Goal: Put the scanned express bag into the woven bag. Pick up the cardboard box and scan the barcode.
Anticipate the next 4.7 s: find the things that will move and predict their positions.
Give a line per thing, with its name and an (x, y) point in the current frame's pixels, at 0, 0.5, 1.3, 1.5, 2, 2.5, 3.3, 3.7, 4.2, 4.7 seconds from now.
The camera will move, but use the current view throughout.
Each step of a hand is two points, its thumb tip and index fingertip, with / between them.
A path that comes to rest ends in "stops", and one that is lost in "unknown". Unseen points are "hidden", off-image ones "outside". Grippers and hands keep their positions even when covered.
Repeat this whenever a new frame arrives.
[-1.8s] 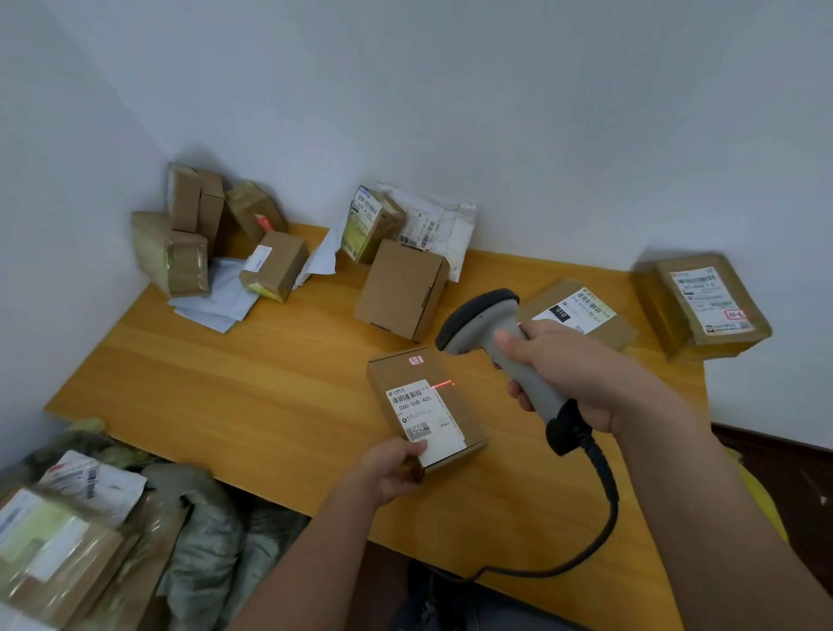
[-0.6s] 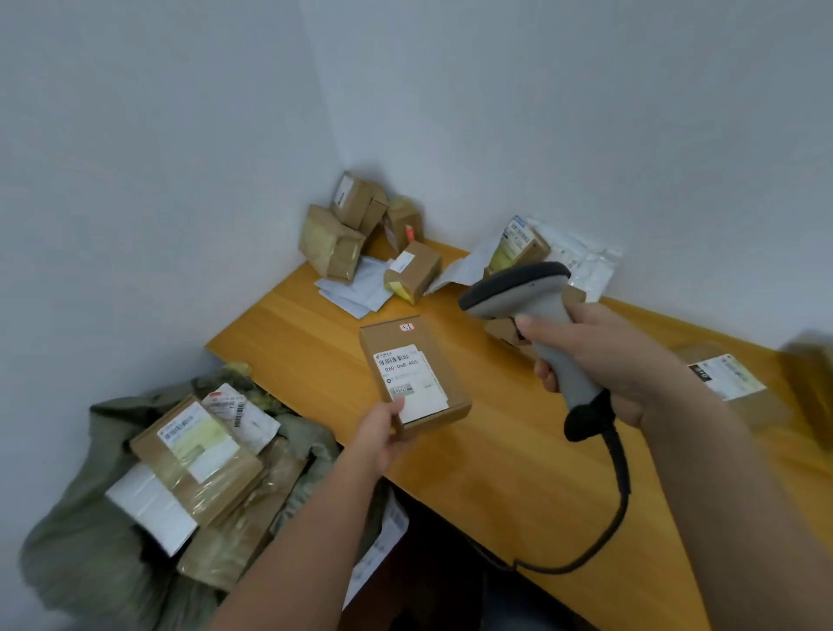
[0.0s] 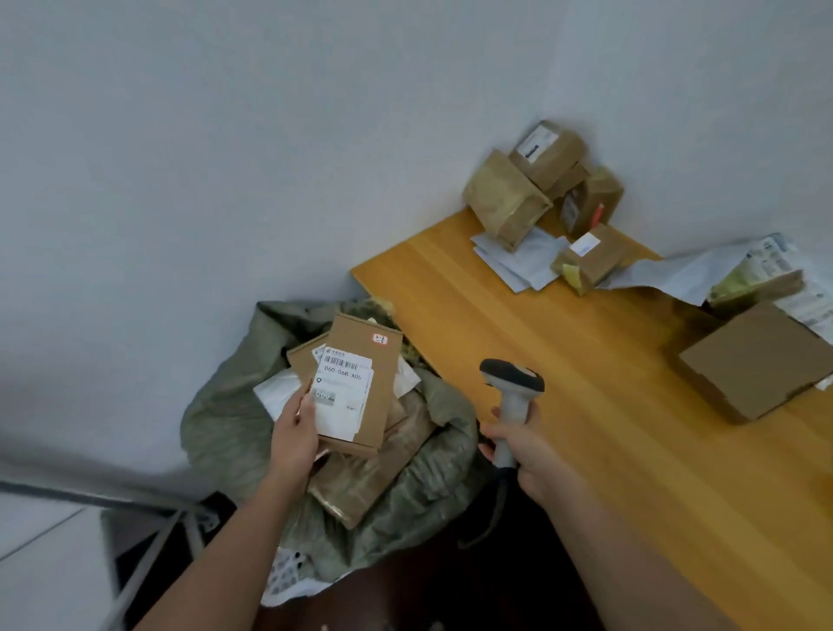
gray handheld barcode scanner: (513, 401) (463, 385) (474, 392) (498, 379) (479, 371) (454, 351) (465, 188) (517, 264) (535, 323) (602, 378)
slim cardboard box with white label: (354, 384) (361, 376) (354, 410) (352, 423) (380, 427) (380, 427) hidden hidden hidden hidden
green woven bag: (332, 455) (332, 455) (327, 434) (320, 442) (332, 451) (341, 456) (342, 401) (354, 421) (362, 440) (382, 349)
left hand: (311, 391)/(317, 379) (335, 393)/(320, 383) (324, 407)/(326, 382) (334, 414)/(337, 387) (254, 382)/(232, 358) (213, 395)/(222, 401) (128, 321)/(144, 344) (139, 322)/(142, 344) (317, 402)/(333, 385) (367, 409)/(384, 398)
right hand: (479, 429)/(505, 392) (438, 413)/(462, 387) (433, 410)/(465, 393) (456, 385)/(495, 368) (439, 379)/(486, 356) (421, 368)/(451, 345) (429, 210)/(463, 181) (484, 273)/(519, 258) (504, 327)/(536, 323) (562, 379)/(601, 375)

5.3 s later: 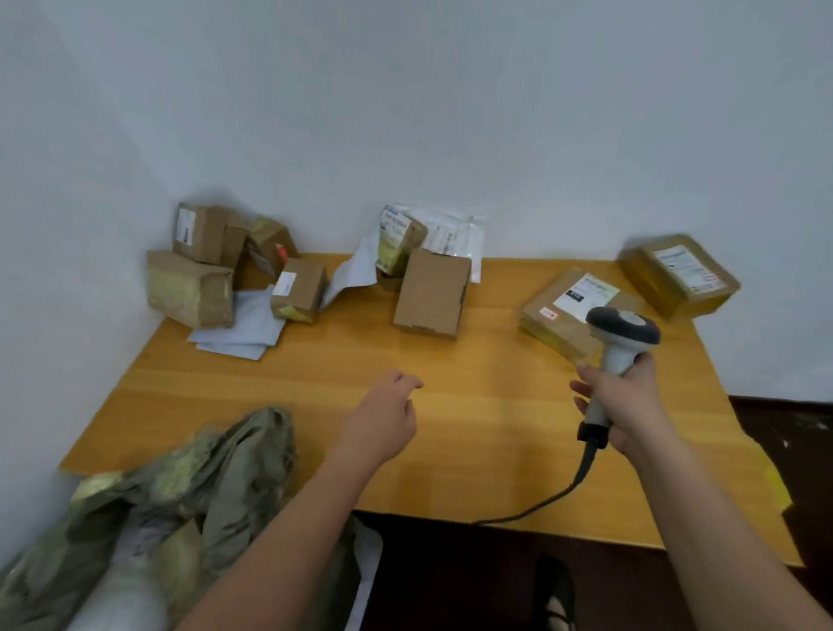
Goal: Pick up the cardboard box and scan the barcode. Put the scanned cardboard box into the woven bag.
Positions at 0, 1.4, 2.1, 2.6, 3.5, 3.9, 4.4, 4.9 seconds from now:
gray handheld barcode scanner: (618, 351) (630, 349) (646, 220) (674, 146) (729, 136) (736, 147) (701, 135) (391, 213)
flat taped cardboard box with 010 label: (577, 312) (590, 354) (554, 247) (551, 224) (557, 234) (561, 252) (531, 251) (327, 322)
left hand: (409, 394)/(421, 378) (566, 375)/(517, 361) (522, 299)/(491, 287) (522, 275)/(488, 266) (529, 280)/(490, 280) (530, 293)/(498, 301) (502, 293)/(469, 295) (325, 369)/(296, 356)
right hand: (579, 362)/(610, 346) (607, 358)/(619, 347) (623, 215)/(637, 224) (677, 129)/(653, 150) (736, 109)/(703, 145) (741, 118)/(710, 151) (708, 101)/(669, 138) (379, 183)/(370, 227)

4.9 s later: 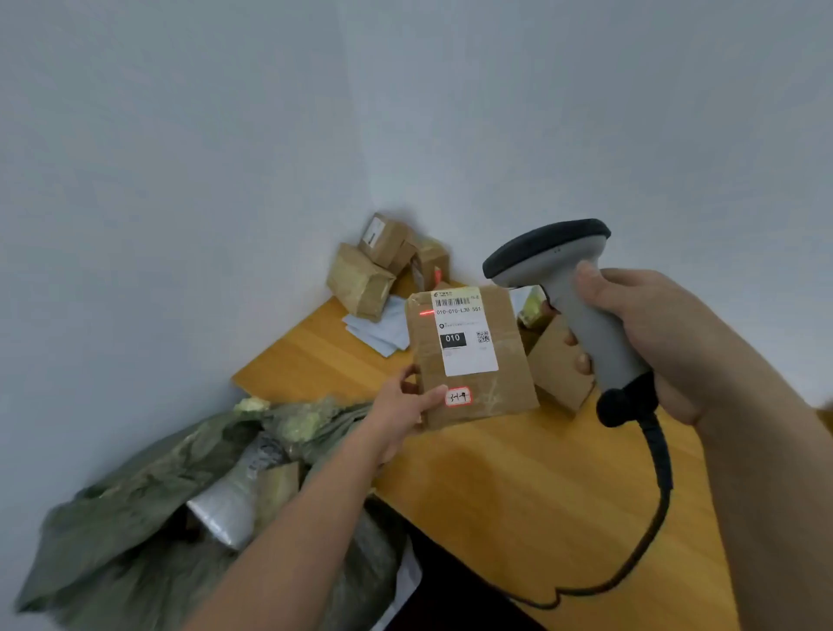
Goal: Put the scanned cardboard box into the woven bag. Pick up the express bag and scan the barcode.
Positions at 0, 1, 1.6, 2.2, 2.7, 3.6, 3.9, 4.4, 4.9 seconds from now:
gray handheld barcode scanner: (573, 286) (299, 288) (352, 345) (586, 343) outside outside outside (729, 479) (609, 422)
flat taped cardboard box with 010 label: (470, 354) (294, 383) (241, 484) (233, 482) stops
thick taped cardboard box with red-marked label: outside outside outside outside outside (754, 464) (629, 467) (600, 481) (506, 417)
left hand: (447, 392)/(425, 370) (267, 419)/(252, 410) (228, 511)/(228, 490) (406, 383)/(412, 370) (764, 438)/(776, 420) outside/(831, 486) (721, 481)/(671, 435) (637, 473)/(605, 473) (508, 453)/(476, 420)
right hand: (572, 259)/(548, 291) (283, 266)/(285, 294) (341, 326)/(341, 347) (585, 325)/(572, 341) outside outside (810, 457)/(817, 465) (711, 476)/(714, 480) (590, 419)/(601, 417)

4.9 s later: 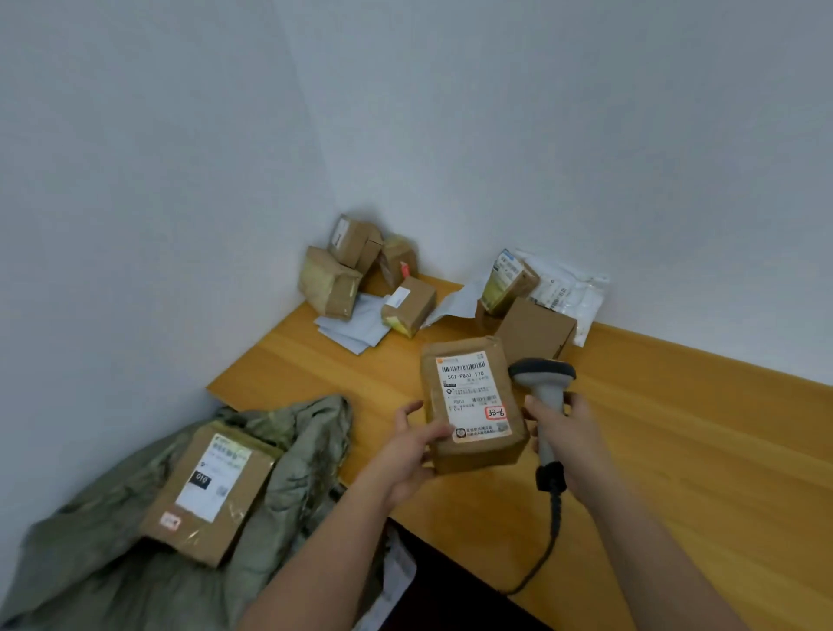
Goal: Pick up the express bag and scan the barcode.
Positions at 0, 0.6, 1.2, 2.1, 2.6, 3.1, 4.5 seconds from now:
gray handheld barcode scanner: (547, 394) (449, 230) (495, 146) (554, 230) (439, 337) (313, 359) (198, 405)
green woven bag: (182, 546) (182, 546) (182, 546) (182, 546) (182, 546) (182, 546) (207, 524)
thick taped cardboard box with red-marked label: (471, 402) (362, 329) (325, 308) (388, 301) (362, 356) (293, 399) (192, 454)
left hand: (456, 433)/(429, 405) (353, 355)/(311, 343) (333, 327)/(281, 322) (380, 316)/(381, 318) (362, 388)/(342, 386) (165, 485)/(168, 490) (21, 408)/(30, 397)
right hand: (528, 393)/(540, 390) (443, 210)/(433, 242) (483, 118)/(465, 172) (510, 237)/(517, 250) (393, 342)/(409, 349) (272, 368)/(302, 373) (150, 416)/(215, 403)

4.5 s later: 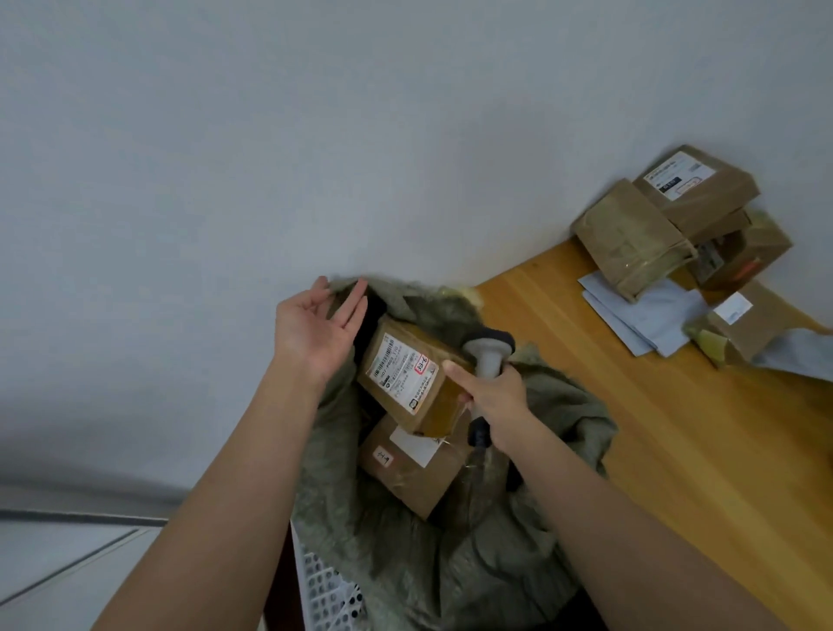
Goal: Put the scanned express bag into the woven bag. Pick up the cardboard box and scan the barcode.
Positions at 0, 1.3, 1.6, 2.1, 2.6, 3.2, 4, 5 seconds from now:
gray handheld barcode scanner: (487, 364) (694, 403) (640, 406) (747, 465) outside outside outside outside
green woven bag: (442, 488) (438, 488) (415, 476) (451, 485) (469, 378) stops
left hand: (335, 299)/(332, 279) (244, 407)/(249, 407) (244, 408)/(229, 412) (427, 433)/(437, 421) (592, 438)/(603, 457) outside outside outside
right hand: (444, 360)/(492, 361) (639, 396)/(648, 393) (599, 423)/(611, 409) (704, 476)/(733, 469) outside outside outside outside

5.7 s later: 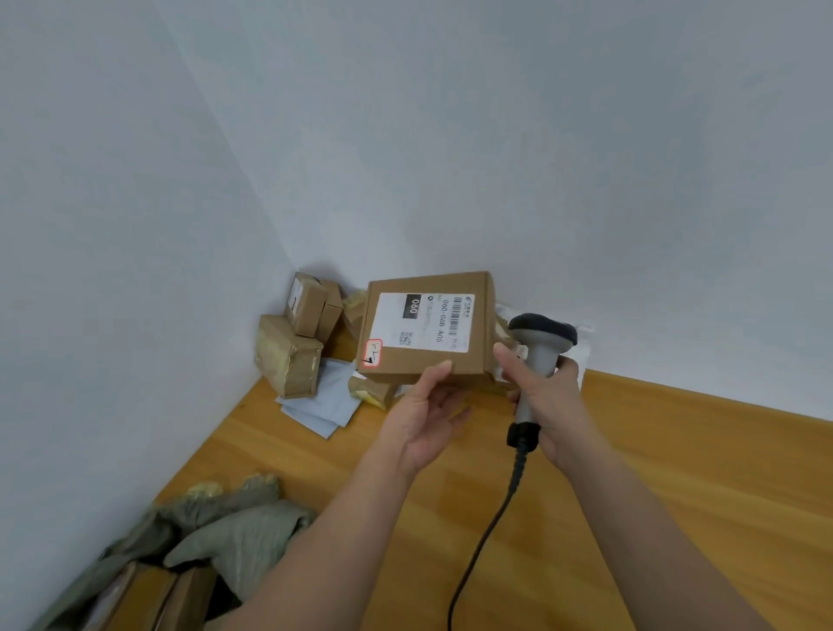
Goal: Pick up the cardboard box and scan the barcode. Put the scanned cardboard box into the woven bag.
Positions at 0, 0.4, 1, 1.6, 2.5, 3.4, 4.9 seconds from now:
gray handheld barcode scanner: (539, 355) (569, 328) (536, 316) (494, 306) (358, 393) (286, 397) (340, 321)
cardboard mailer box with 060 label: (427, 328) (466, 334) (441, 384) (377, 382) (173, 515) (234, 630) (234, 630)
cardboard box wrapped in yellowish tape: (288, 355) (288, 355) (288, 355) (288, 355) (288, 355) (288, 355) (268, 382)
left hand: (460, 368)/(459, 359) (423, 368)/(368, 352) (408, 408)/(398, 395) (365, 398)/(355, 405) (167, 531)/(155, 556) (183, 525)/(184, 523) (249, 391)/(248, 398)
right hand: (494, 344)/(533, 348) (515, 345)/(558, 327) (511, 306)/(517, 325) (495, 289)/(477, 313) (332, 395)/(340, 403) (265, 406)/(278, 405) (324, 324)/(331, 326)

